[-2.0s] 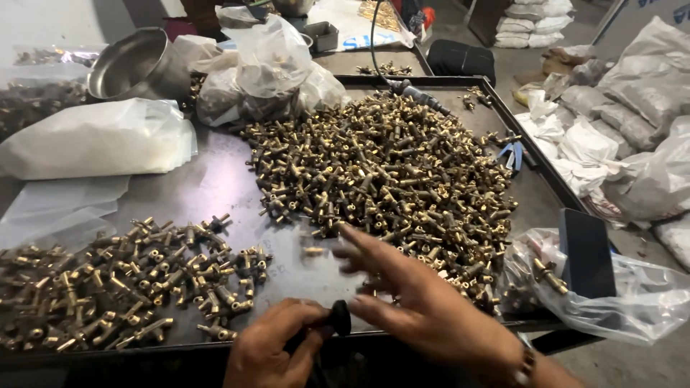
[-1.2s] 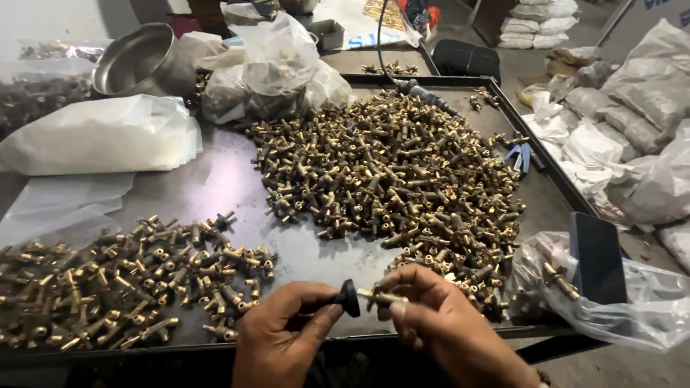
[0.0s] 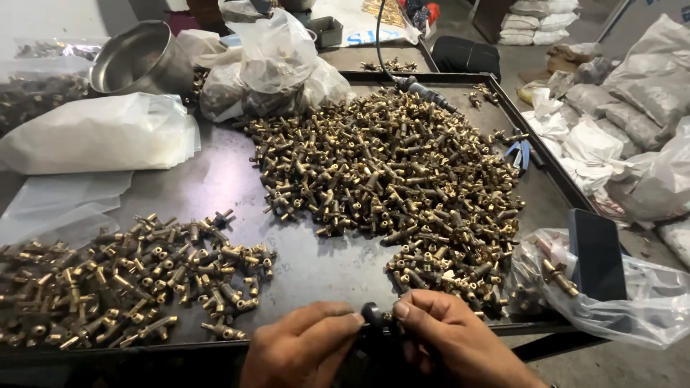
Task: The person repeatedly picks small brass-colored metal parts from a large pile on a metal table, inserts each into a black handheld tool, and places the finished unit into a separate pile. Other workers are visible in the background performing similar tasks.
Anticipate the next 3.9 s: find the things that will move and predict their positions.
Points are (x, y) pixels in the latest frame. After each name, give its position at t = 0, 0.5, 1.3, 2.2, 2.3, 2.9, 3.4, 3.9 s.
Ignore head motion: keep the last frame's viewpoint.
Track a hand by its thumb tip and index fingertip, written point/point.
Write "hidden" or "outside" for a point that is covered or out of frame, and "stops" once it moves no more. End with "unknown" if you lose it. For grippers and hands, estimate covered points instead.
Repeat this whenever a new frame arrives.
black handheld gauge tool: (369, 317) (331, 314) (340, 308) (367, 313) (358, 318) (356, 314) (318, 300) (287, 242)
small brass valve part: hidden hidden (395, 275) (385, 314) (377, 317) (385, 308) hidden hidden
left hand: (352, 335)/(353, 320) (324, 327)/(319, 312) (332, 319)/(330, 304) (351, 323)/(353, 307) (347, 324)/(352, 310) (343, 328)/(342, 314) (305, 314)/(303, 298) (281, 254)/(280, 239)
right hand: (402, 307)/(402, 330) (378, 253)/(371, 237) (393, 289)/(395, 269) (393, 314)/(384, 323) (386, 324)/(379, 313) (396, 297)/(396, 327) (266, 218)/(258, 181) (262, 215)/(267, 208)

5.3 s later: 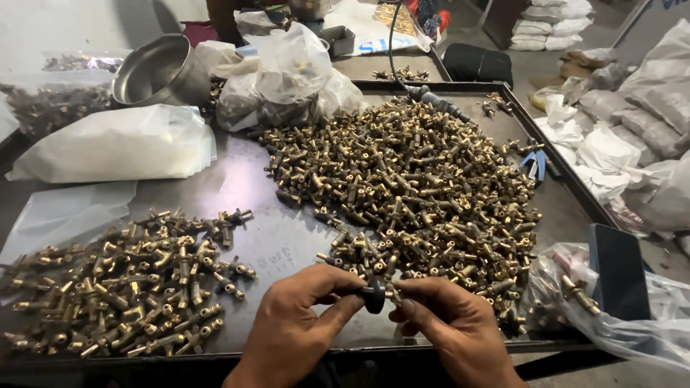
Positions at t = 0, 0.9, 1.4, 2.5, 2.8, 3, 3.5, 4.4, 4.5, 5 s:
black handheld gauge tool: (371, 293) (379, 321) (391, 326) (359, 291) (378, 297) (386, 311) (388, 319) (332, 309) (331, 311) (326, 302)
small brass valve part: (392, 294) (395, 320) (407, 326) hidden hidden hidden hidden hidden hidden hidden
small brass valve part: hidden hidden hidden (393, 281) (400, 299) (403, 310) (406, 319) (363, 251) (305, 252) hidden
left hand: (359, 301)/(360, 287) (368, 313)/(372, 309) (370, 339)/(377, 325) (351, 304)/(350, 289) (368, 309)/(368, 293) (374, 320)/(376, 303) (369, 328)/(371, 312) (325, 323)/(324, 309) (322, 322)/(319, 304) (317, 315)/(315, 298)
right hand: (409, 307)/(399, 290) (409, 329)/(407, 313) (412, 328)/(403, 326) (403, 294)/(403, 279) (417, 313)/(410, 297) (419, 322)/(413, 310) (418, 318)/(407, 310) (394, 257)/(383, 236) (356, 250)/(350, 217) (340, 252)/(353, 246)

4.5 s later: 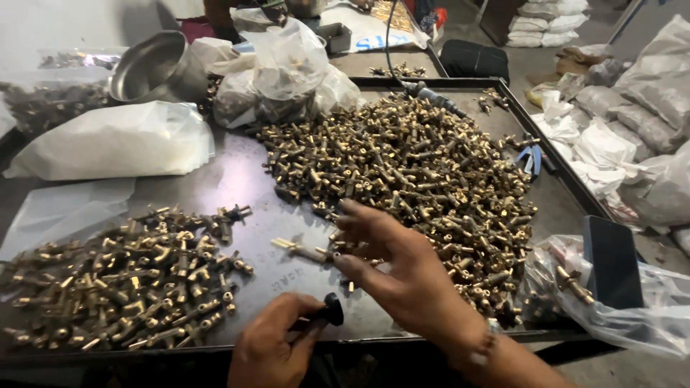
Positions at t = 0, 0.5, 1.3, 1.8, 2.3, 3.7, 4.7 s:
black handheld gauge tool: (330, 310) (325, 301) (366, 301) (374, 309) (366, 315) (356, 292) (375, 318)
small brass valve part: hidden (348, 243) (387, 296) (390, 310) (384, 315) hidden hidden
small brass valve part: hidden hidden hidden hidden hidden (391, 287) (394, 315)
left hand: (320, 320)/(318, 303) (316, 314)/(313, 297) (354, 315)/(351, 297) (360, 319)/(359, 301) (353, 329)/(351, 309) (347, 304)/(346, 287) (357, 336)/(360, 320)
right hand: (354, 250)/(348, 217) (339, 251)/(352, 246) (403, 290)/(393, 297) (401, 295)/(388, 302) (392, 309)/(387, 320) (403, 285)/(392, 289) (398, 303)/(395, 324)

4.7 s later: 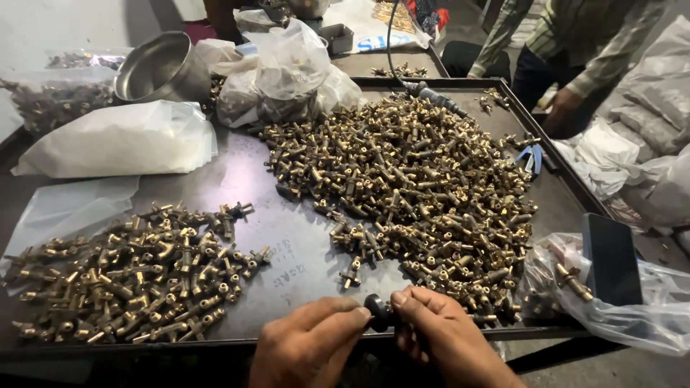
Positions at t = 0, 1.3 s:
black handheld gauge tool: (375, 313) (357, 282)
left hand: (357, 330)/(360, 314) (348, 296)/(347, 279)
right hand: (399, 299)/(396, 320) (398, 282)/(387, 282)

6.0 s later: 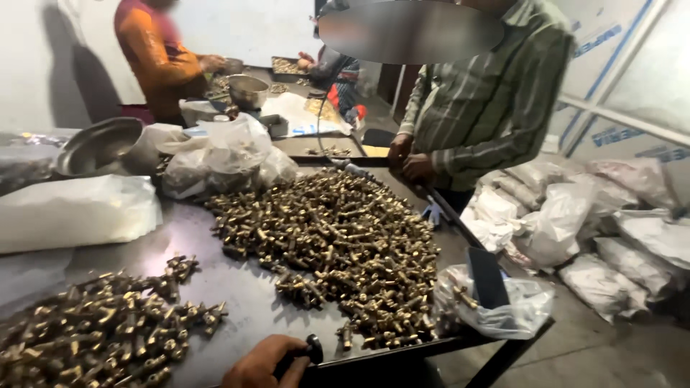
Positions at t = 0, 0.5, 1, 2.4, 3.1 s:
black handheld gauge tool: (310, 349) (311, 345) (305, 345) (304, 351) (275, 350)
left hand: (308, 358)/(301, 340) (308, 355)/(301, 338) (305, 356)/(297, 340) (297, 360)/(291, 350) (271, 361)/(268, 342)

